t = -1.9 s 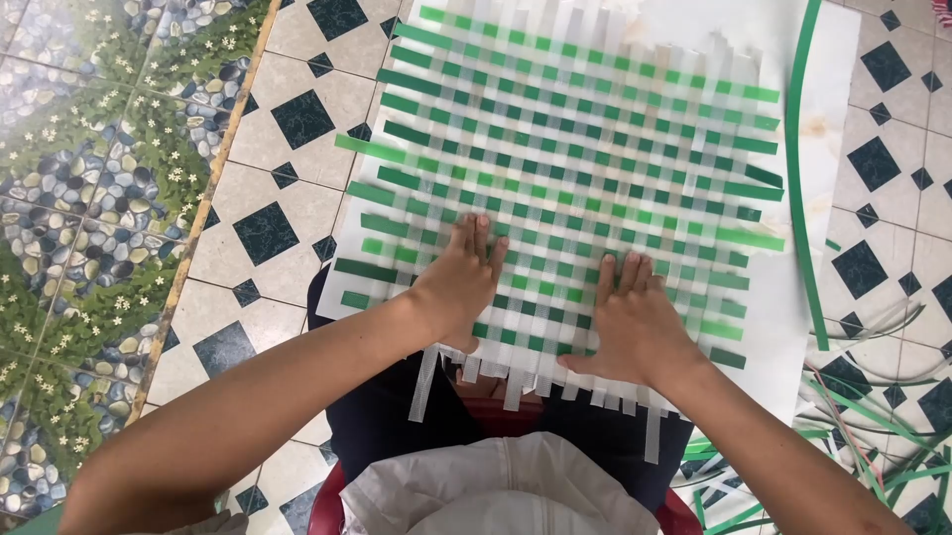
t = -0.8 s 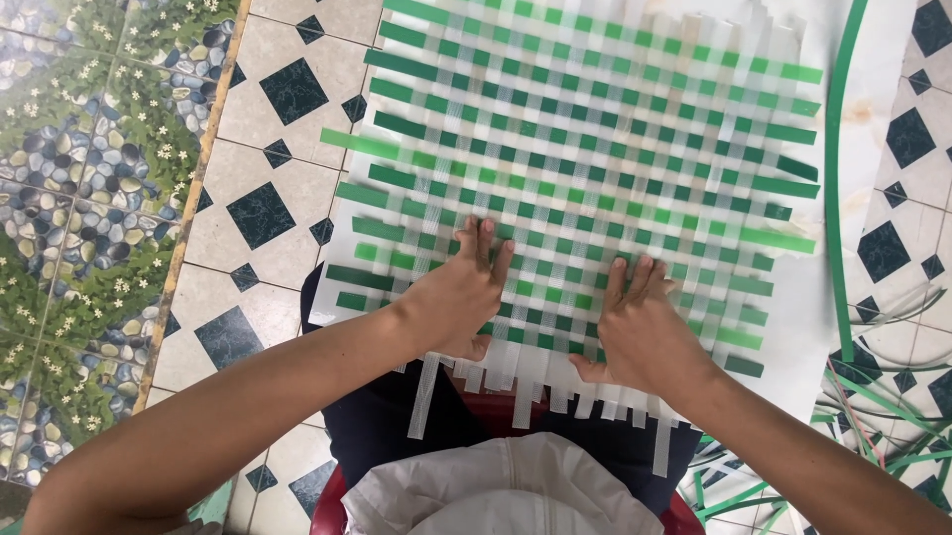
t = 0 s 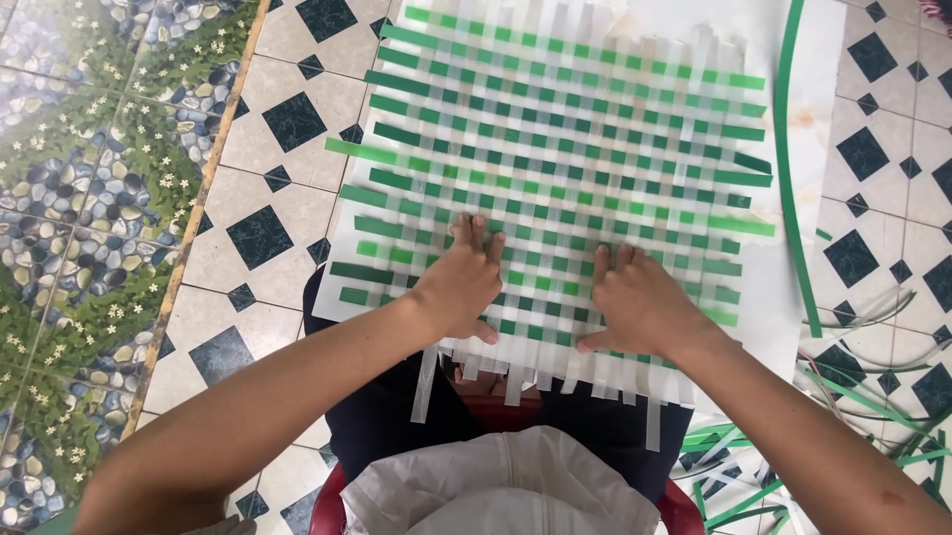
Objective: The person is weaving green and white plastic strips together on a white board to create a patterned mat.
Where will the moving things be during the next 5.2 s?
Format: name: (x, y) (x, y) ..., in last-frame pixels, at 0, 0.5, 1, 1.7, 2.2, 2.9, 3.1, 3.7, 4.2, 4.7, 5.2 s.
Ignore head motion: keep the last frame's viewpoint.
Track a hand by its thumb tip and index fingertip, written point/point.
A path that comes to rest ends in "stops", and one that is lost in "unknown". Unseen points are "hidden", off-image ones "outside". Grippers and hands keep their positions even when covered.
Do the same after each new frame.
green and white woven mat: (550, 193) (550, 199) (551, 203) (555, 203) (556, 203) (556, 182) (558, 177) (568, 182) (569, 180) (580, 182) (581, 181)
left hand: (491, 342)/(495, 250) (494, 350)/(497, 250) (491, 350)/(499, 249) (477, 335)/(501, 248) (479, 334)/(496, 250) (528, 219)/(495, 155) (529, 214)/(494, 149) (526, 210)/(497, 142) (475, 176)/(478, 143) (403, 81)/(385, 88) (415, 77)/(386, 90)
right hand: (578, 349)/(601, 257) (593, 359)/(599, 265) (591, 359)/(596, 264) (585, 354)/(595, 265) (592, 346)/(596, 266) (609, 235)/(619, 228) (631, 214)/(665, 173) (612, 227)/(664, 180) stops

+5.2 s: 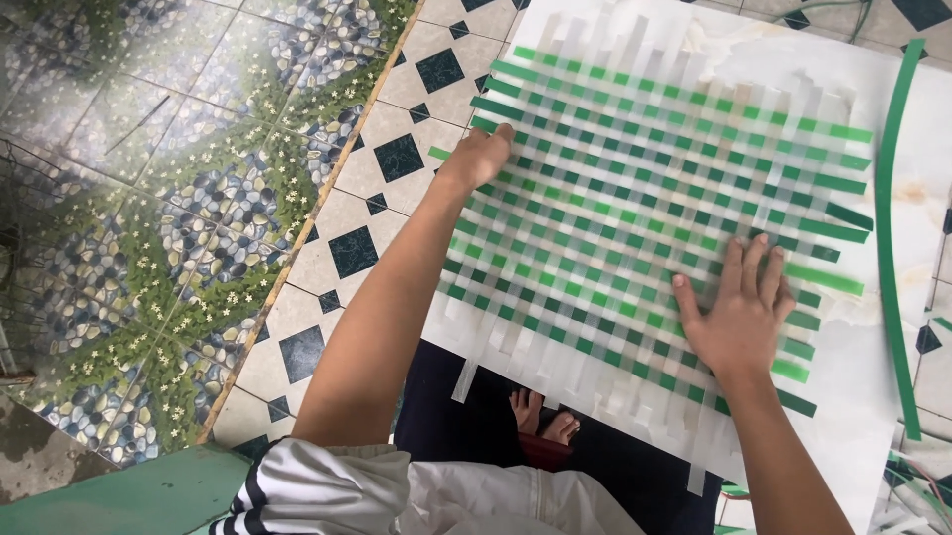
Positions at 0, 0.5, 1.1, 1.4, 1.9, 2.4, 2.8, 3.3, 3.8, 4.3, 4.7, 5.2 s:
green and white woven mat: (649, 229) (645, 231) (641, 230) (640, 228) (640, 229) (638, 230) (642, 226) (641, 225) (639, 221) (620, 222) (615, 220) (608, 216)
left hand: (502, 124)/(477, 133) (492, 131)/(489, 139) (431, 185)/(454, 216) (440, 179)/(460, 211) (457, 190)/(457, 226) (472, 135)/(489, 141) (491, 115)/(494, 121) (480, 101)/(483, 114) (511, 84)/(499, 89) (557, 249)/(539, 204) (554, 269)/(537, 209) (551, 271)/(535, 209)
right hand: (680, 277)/(735, 240) (679, 277)/(734, 239) (677, 277)/(732, 240) (677, 276)/(731, 241) (677, 277)/(731, 241) (678, 277)/(732, 240) (679, 277)/(732, 239) (679, 277)/(729, 238) (676, 276)/(735, 238) (675, 274)/(732, 241) (880, 283)/(854, 269) (833, 238)/(841, 246)

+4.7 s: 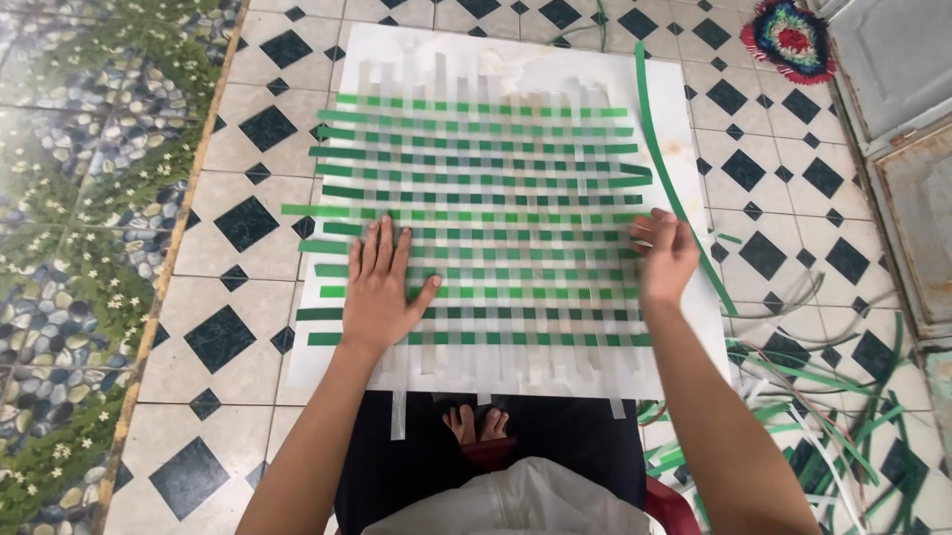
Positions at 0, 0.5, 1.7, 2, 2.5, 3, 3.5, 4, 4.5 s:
right hand: (671, 216)/(653, 212) (633, 193)/(640, 198) (663, 288)/(653, 296) (653, 292)/(648, 308) (665, 173)/(656, 182) (635, 156)/(640, 169) (626, 134)/(628, 142) (657, 229)/(658, 219) (642, 285)/(646, 279)

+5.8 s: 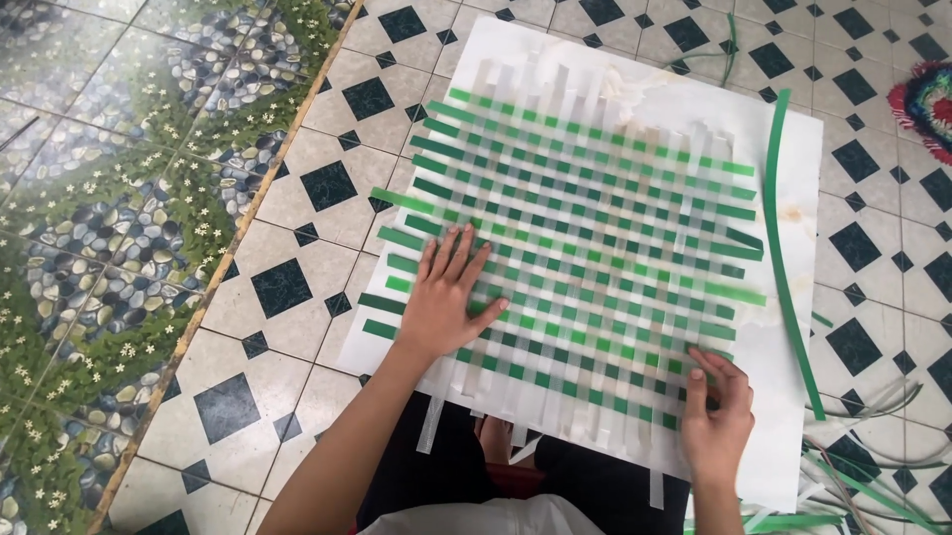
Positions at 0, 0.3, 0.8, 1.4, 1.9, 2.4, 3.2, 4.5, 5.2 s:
green and white woven mat: (567, 254) (571, 254) (573, 257) (572, 257) (572, 257) (576, 260) (581, 264) (583, 271) (584, 276)
left hand: (507, 301)/(490, 244) (509, 301)/(489, 245) (508, 302)/(490, 246) (509, 302)/(490, 247) (510, 302)/(490, 246) (501, 297)/(488, 249) (455, 301)/(471, 298) (441, 395)/(449, 360) (426, 392)/(444, 365)
right hand: (696, 371)/(706, 359) (661, 325)/(686, 302) (639, 319)/(668, 298) (640, 319)/(668, 298) (640, 319)/(669, 297) (642, 321)/(667, 300) (643, 321)/(669, 301) (644, 328)/(668, 308) (640, 333)/(671, 310)

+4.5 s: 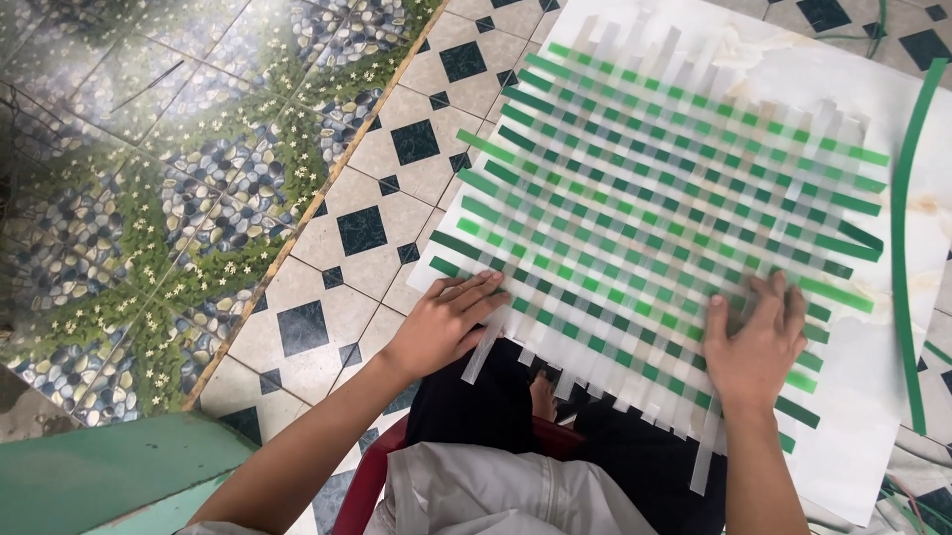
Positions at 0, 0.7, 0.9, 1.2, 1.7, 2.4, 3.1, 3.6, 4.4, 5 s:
green and white woven mat: (660, 230) (661, 235) (661, 230) (668, 220) (668, 217) (666, 220) (671, 218) (675, 218) (670, 222) (668, 221)
left hand: (496, 330)/(509, 297) (483, 323)/(503, 299) (459, 327)/(501, 300) (482, 325)/(511, 288) (498, 336)/(512, 287) (477, 344)/(509, 288) (507, 287)/(501, 290) (478, 294)/(505, 289) (481, 354)/(502, 289) (475, 355)/(502, 289)
right hand: (717, 301)/(750, 286) (712, 305)/(753, 288) (715, 302)/(759, 280) (720, 292)/(779, 268) (722, 291)/(752, 264) stops

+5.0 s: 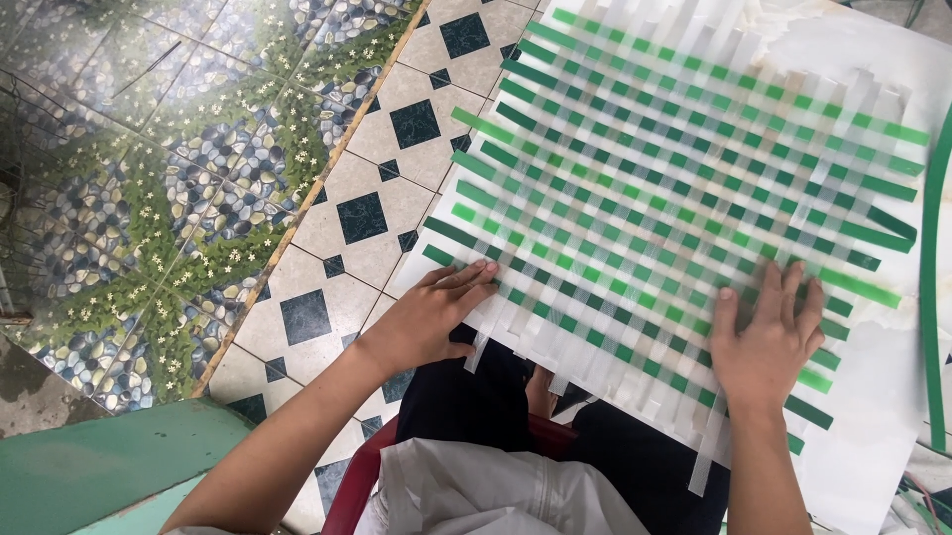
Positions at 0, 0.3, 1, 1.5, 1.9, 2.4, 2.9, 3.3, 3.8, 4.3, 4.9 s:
left hand: (467, 356)/(494, 288) (470, 360)/(494, 288) (483, 353)/(514, 284) (490, 335)/(509, 293) (490, 331)/(512, 293) (485, 378)/(510, 278) (493, 373)/(507, 263) (489, 363)/(502, 261) (492, 359)/(501, 260) (484, 353)/(505, 284) (479, 374)/(505, 282)

